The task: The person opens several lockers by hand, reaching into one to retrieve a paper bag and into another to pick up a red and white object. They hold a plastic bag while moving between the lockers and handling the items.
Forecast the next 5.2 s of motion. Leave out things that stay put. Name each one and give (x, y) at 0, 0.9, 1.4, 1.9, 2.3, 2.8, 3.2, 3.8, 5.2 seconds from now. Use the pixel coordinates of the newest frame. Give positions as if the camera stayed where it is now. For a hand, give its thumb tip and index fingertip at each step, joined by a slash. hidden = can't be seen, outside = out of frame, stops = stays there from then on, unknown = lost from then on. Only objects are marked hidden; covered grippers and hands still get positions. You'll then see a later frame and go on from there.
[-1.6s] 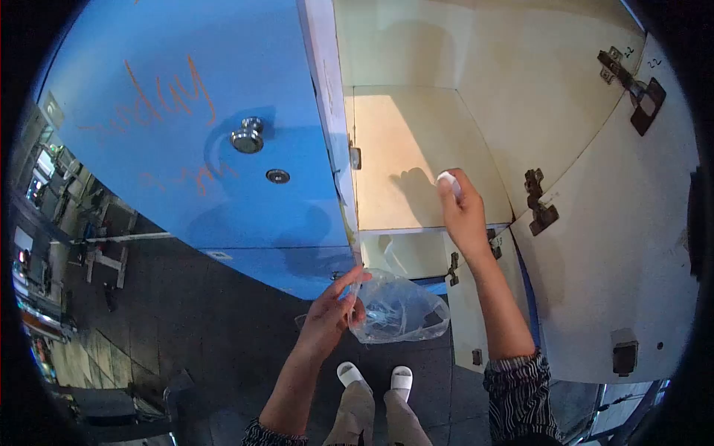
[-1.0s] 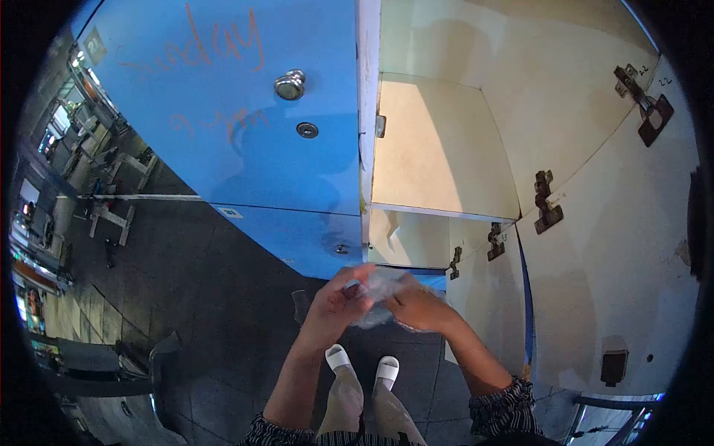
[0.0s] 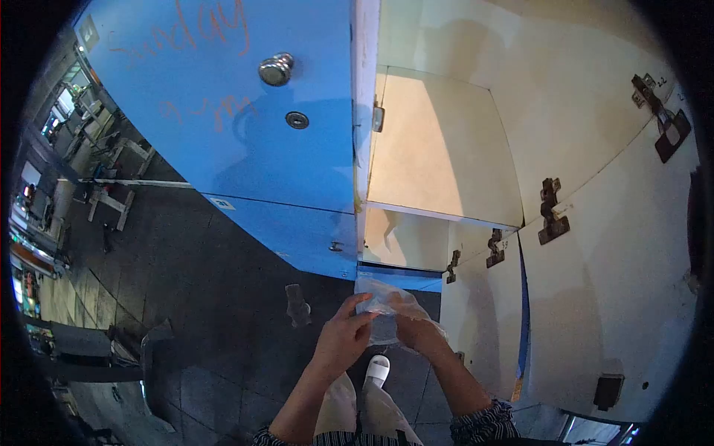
clear plastic bag: (390, 312) (380, 309) (369, 323) (359, 331) (368, 317) (376, 309) (378, 316) (373, 318) (358, 314)
crumpled white paper scrap: hidden (377, 312) (364, 325) (354, 336) (363, 324) (370, 318) (364, 321) hidden hidden
white paper slip: hidden (414, 224) (414, 224) (414, 224) (410, 223) (429, 225) (396, 298) (375, 325) hidden
folded white paper slip: (392, 226) (392, 226) (392, 226) (392, 226) (392, 226) (392, 226) (392, 226) (392, 226) (402, 207)
left hand: (365, 326)/(373, 310) (358, 313)/(364, 295) (349, 326)/(353, 313) (340, 336)/(342, 321) (349, 323)/(351, 309) (358, 316)/(360, 302) (363, 322)/(364, 307) (364, 323)/(366, 307) (341, 319)/(342, 304)
right hand: (400, 318)/(394, 299) (390, 293)/(388, 288) (406, 254)/(412, 243) (402, 230)/(411, 213) (406, 226)/(412, 221) (427, 225)/(428, 221) (399, 290)/(399, 294) (380, 312)/(379, 309) (402, 203)/(398, 198)

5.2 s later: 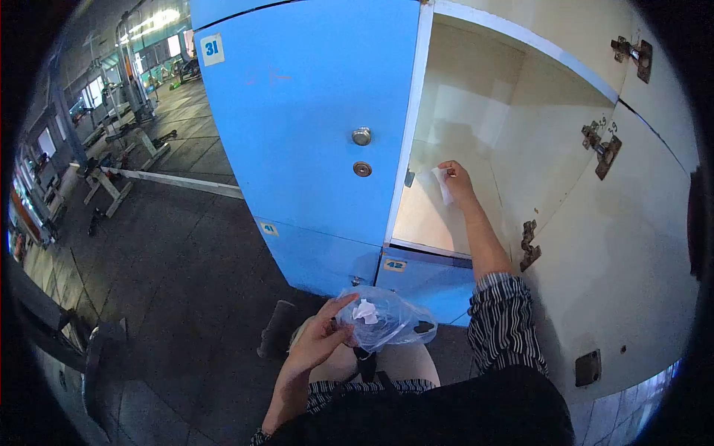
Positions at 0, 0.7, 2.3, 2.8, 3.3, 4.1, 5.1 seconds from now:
clear plastic bag: (384, 319) (397, 318) (396, 354) (381, 356) (364, 351) (383, 391) (426, 425)
folded white paper slip: (443, 185) (424, 183) (385, 354) hidden hidden hidden hidden
light blue locker door 32: (619, 262) (619, 262) (619, 262) (630, 283) (621, 283) stops
light blue locker door 42: (422, 283) (422, 283) (422, 283) (422, 283) (422, 283) (435, 308) (477, 340)
left hand: (350, 328)/(355, 298) (363, 324)/(368, 297) (361, 353)/(370, 329) (347, 347)/(360, 325) (341, 334)/(360, 318) (350, 387)/(366, 363) (392, 431)/(403, 408)
right hand: (443, 177)/(439, 169) (430, 188)/(429, 179) outside/(548, 422) (595, 370)/(622, 372) (599, 413)/(618, 423) (393, 311)/(405, 289) (488, 374)/(477, 382)

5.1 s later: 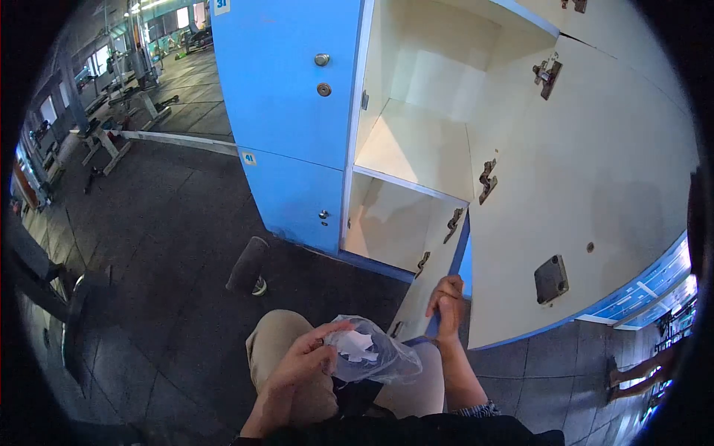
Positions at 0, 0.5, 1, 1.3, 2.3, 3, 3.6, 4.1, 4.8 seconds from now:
clear plastic bag: (370, 351) (360, 360) (377, 364) (375, 366) (440, 387) (498, 393) (500, 380) (515, 382) (538, 380)
light blue locker door 42: (437, 279) (401, 261) (395, 235) (397, 242) stops
left hand: (332, 352)/(346, 326) (322, 362)/(334, 332) (338, 367)/(351, 341) (336, 368)/(346, 341) (418, 368)/(440, 364) (481, 386)/(492, 372) (481, 392)/(484, 367) (497, 394)/(500, 371) (523, 390)/(527, 368)
right hand: (439, 296)/(430, 311) (364, 253)/(374, 237) (385, 240)/(385, 211) (427, 260)/(423, 239) (610, 184)/(612, 188) (612, 194)/(615, 193) (504, 276)/(507, 277) (512, 284)/(512, 281) (632, 209)/(633, 209)

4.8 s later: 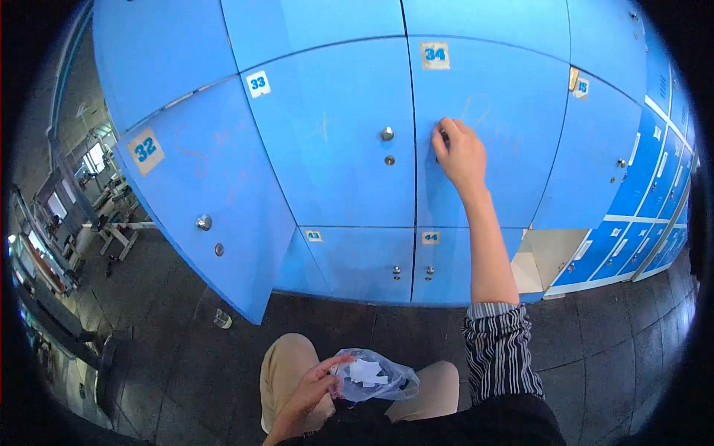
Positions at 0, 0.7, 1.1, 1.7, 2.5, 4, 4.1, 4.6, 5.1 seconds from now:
clear plastic bag: (374, 376) (380, 363) (394, 367) (390, 367) (407, 363) (609, 290) (614, 292) (619, 286) (613, 279)
light blue locker door 44: (457, 265) (465, 265) (466, 270) (485, 291) (464, 265) (459, 267) stops
left hand: (337, 381)/(349, 358) (348, 363)/(358, 341) (358, 367)/(370, 345) (355, 369)/(366, 346) (370, 364)/(384, 341) (593, 280)/(596, 270) (600, 281)/(603, 273) (617, 273)/(618, 278) (608, 263)/(606, 268)
right hand: (437, 134)/(444, 133) (421, 275)/(425, 269) (430, 294)/(433, 295) (469, 320)/(461, 334) (431, 275)/(427, 285) (622, 160)/(621, 164) stops

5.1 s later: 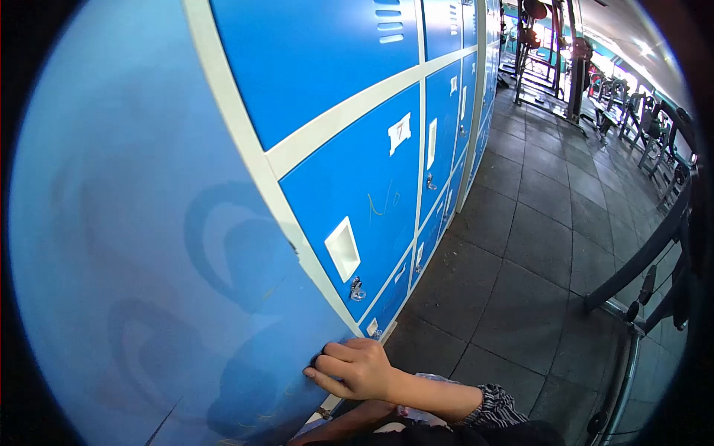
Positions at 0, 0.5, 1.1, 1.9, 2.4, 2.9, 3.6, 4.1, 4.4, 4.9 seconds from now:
clear plastic bag: (424, 410) (436, 387) (450, 430) (434, 417) (414, 432) outside hidden hidden hidden hidden
left hand: (406, 395)/(407, 399) (421, 384)/(423, 379) (437, 443)/(430, 427) (417, 444)/(407, 424) outside/(372, 431) outside/(372, 443) unknown
right hand: (311, 371)/(327, 369) (319, 377)/(329, 365) (324, 380)/(330, 371) (342, 398)/(328, 380) (310, 389)/(337, 367) (321, 392)/(321, 373) unknown

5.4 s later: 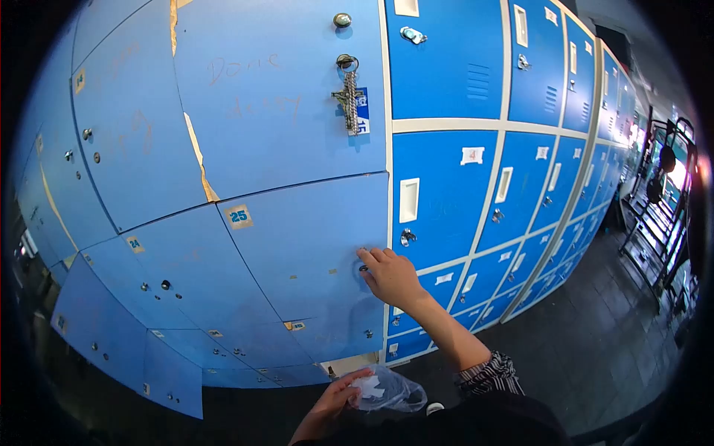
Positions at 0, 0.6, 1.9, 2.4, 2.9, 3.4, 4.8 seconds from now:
clear plastic bag: (385, 390) (452, 347) (426, 327) (433, 303) (432, 311) (424, 313) (451, 296)
dark blue metal locker door 4: (440, 198) (439, 195) (525, 212) (528, 198) stops
brown paper bag: hidden hidden (410, 188) (410, 188) (389, 196) (387, 202) (483, 244)
left hand: (360, 389)/(369, 370) (430, 367)/(426, 347) (404, 334)/(405, 315) (410, 313)/(408, 293) (415, 323)/(408, 306) (412, 328)/(401, 313) (429, 307)/(424, 290)
right hand: (367, 271)/(364, 252) (408, 216)/(408, 195) (561, 237)/(571, 229) (469, 205)/(470, 198) (400, 204)/(400, 197) (389, 207)/(388, 193) (476, 257)/(471, 244)

